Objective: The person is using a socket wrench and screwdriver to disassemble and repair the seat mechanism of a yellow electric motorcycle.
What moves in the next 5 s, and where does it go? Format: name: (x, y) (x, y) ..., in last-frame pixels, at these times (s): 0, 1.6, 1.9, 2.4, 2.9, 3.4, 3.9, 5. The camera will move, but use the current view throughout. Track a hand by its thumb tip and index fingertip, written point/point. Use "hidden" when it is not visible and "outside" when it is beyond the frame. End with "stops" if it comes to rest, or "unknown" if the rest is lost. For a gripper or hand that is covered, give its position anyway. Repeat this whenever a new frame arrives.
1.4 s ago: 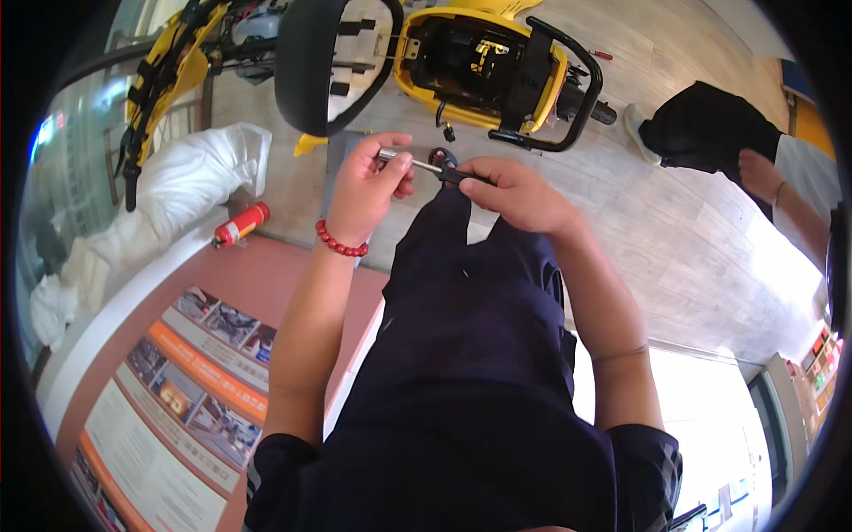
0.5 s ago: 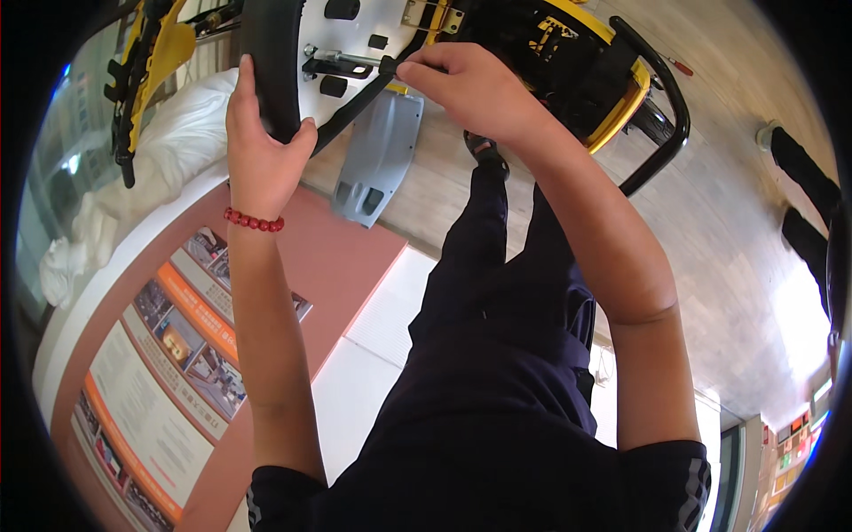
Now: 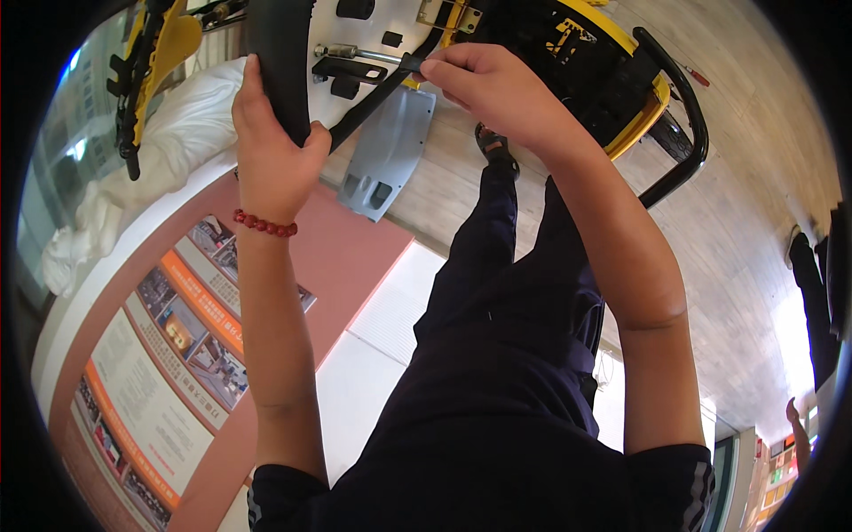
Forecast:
right hand: (425, 71)/(424, 80) (413, 70)/(417, 80) (415, 76)/(403, 84) (415, 61)/(403, 55) (420, 62)/(421, 74) (425, 64)/(402, 82) (420, 62)/(413, 60) (411, 69)/(407, 69)

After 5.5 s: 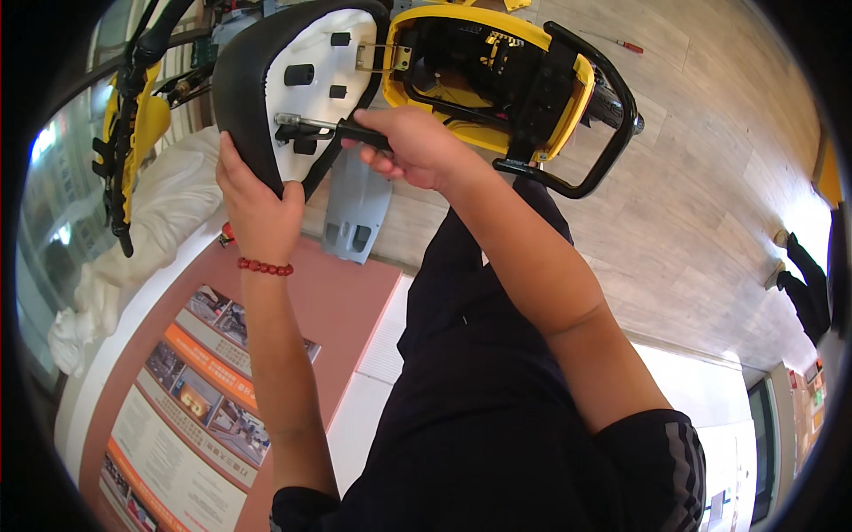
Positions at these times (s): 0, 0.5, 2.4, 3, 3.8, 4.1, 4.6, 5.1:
socket driver with black handle: (338, 128) (340, 116) (343, 119) (347, 119) (348, 112) stops
right hand: (355, 117)/(348, 135) (353, 121)/(352, 105) (355, 127)/(353, 126) (362, 110)/(351, 126) (366, 108)/(355, 107) (360, 117)/(357, 89) (361, 108)/(361, 118) (376, 89)/(367, 91)

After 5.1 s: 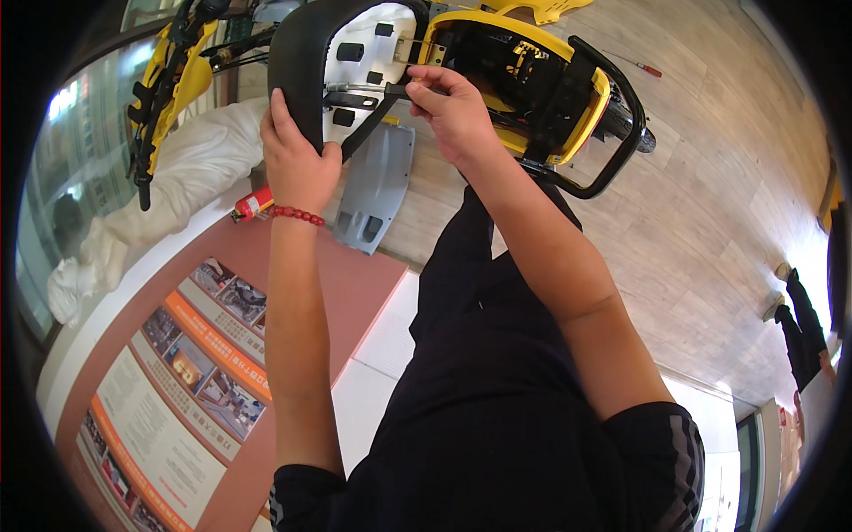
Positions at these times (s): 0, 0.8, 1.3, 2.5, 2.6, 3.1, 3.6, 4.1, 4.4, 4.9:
right hand: (416, 77)/(406, 79) (408, 95)/(407, 108) (407, 99)/(402, 109) (408, 88)/(405, 96) (408, 83)/(402, 90) (406, 88)/(402, 94) (410, 80)/(406, 86) (408, 90)/(401, 93) (402, 103)/(402, 99) (428, 79)/(413, 81)

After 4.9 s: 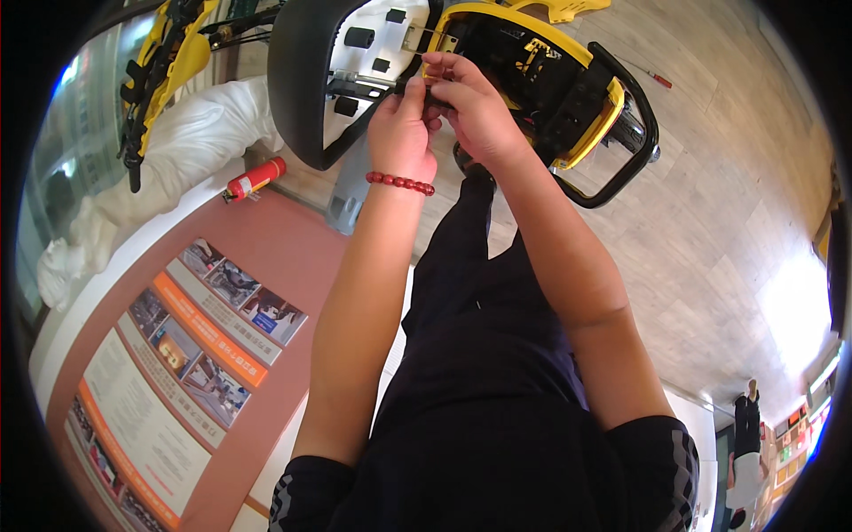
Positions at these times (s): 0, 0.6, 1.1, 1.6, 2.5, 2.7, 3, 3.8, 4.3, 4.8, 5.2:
socket driver with black handle: (398, 86) (401, 86) (402, 86) (407, 84) (403, 86) (408, 99) (416, 119) (434, 170) (429, 214) (428, 263) (408, 279)
left hand: (411, 79)/(426, 85) (415, 78)/(416, 78) (413, 77)/(413, 77) (413, 75)/(405, 72) (408, 86)/(411, 79) (411, 88)/(404, 75) (416, 94)/(410, 80) (436, 183)/(449, 170) (432, 227)/(442, 217) (432, 272)/(441, 267) (410, 285)/(418, 279)
right hand: (441, 72)/(423, 73) (435, 85)/(435, 92) (433, 99)/(430, 91) (438, 90)/(436, 94) (432, 92)/(435, 73) (353, 73)/(357, 65) (340, 77)/(355, 75) (352, 74)/(361, 68) (487, 40)/(477, 40) (530, 139)/(522, 138) (475, 222)/(474, 222)

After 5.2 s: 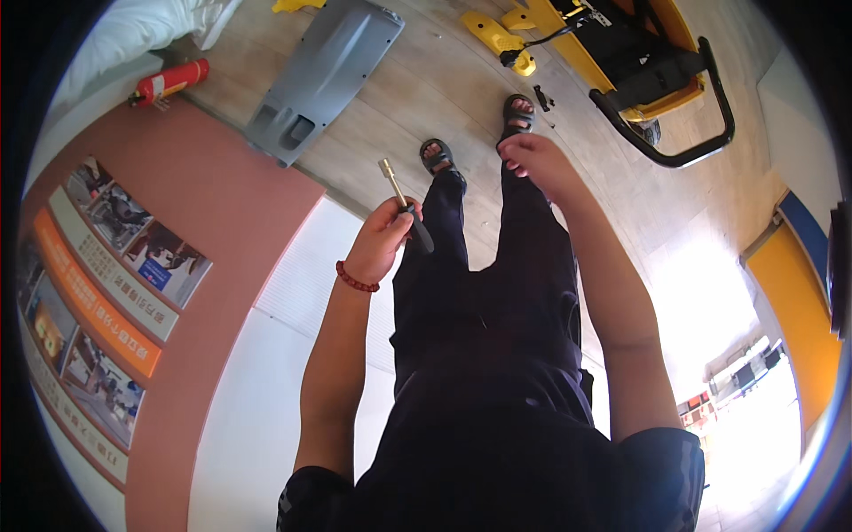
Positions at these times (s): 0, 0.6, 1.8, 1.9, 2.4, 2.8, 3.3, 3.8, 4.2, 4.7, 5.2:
socket driver with black handle: (405, 206) (434, 146) (436, 147) (435, 151) (489, 148) (531, 146) (586, 121) (566, 52) (549, 50) (582, 101) (628, 118)
small silver nut: (438, 36) (438, 36) (431, 85) (449, 110) (534, 148) (610, 151) (672, 121) hidden hidden hidden hidden
left hand: (408, 215)/(419, 208) (434, 151)/(441, 144) (436, 144)/(441, 134) (439, 154)/(444, 145) (506, 152)/(507, 149) (546, 156)/(546, 153) (608, 153)/(604, 135) (594, 95)/(589, 73) (562, 76)/(560, 72) (566, 151)/(571, 130) (529, 114)/(555, 130)
right hand: (508, 146)/(501, 147) (464, 74)/(474, 74) (434, 81)/(428, 79) (453, 113)/(448, 112) (527, 160)/(523, 144) (581, 167)/(581, 149) (636, 129)/(628, 116) (609, 76)/(593, 88) (615, 55)/(588, 43) (619, 85)/(592, 101) (634, 107)/(603, 117)

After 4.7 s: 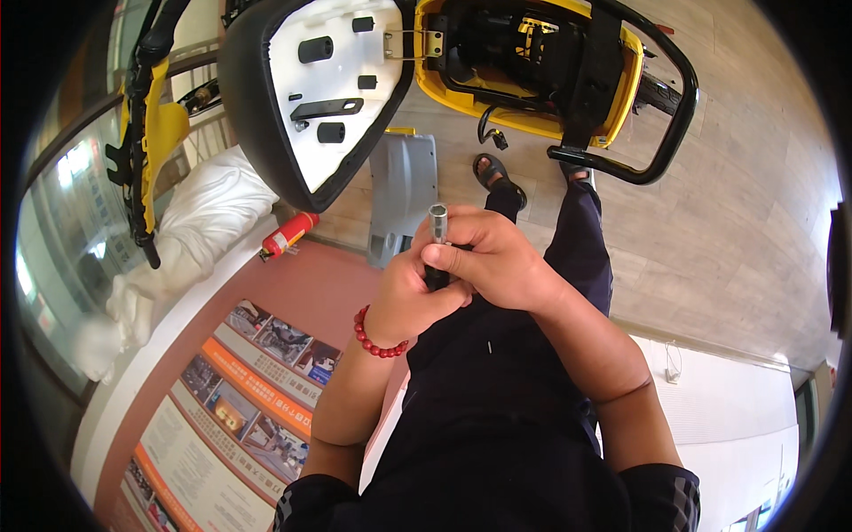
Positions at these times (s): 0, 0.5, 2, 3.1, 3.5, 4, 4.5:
socket driver with black handle: (438, 258) (505, 220) (369, 132) (366, 118) stops
left hand: (463, 285)/(461, 266) (432, 272)/(454, 271) (330, 129)/(349, 115) (347, 118)/(360, 118) (348, 121)/(360, 120) (350, 117)/(364, 111) (348, 117)/(363, 111)
right hand: (429, 249)/(431, 264) (494, 216)/(483, 238) (394, 130)/(404, 161) (399, 127)/(398, 98) (407, 119)/(395, 107) (405, 120)/(407, 113) (415, 127)/(397, 98)

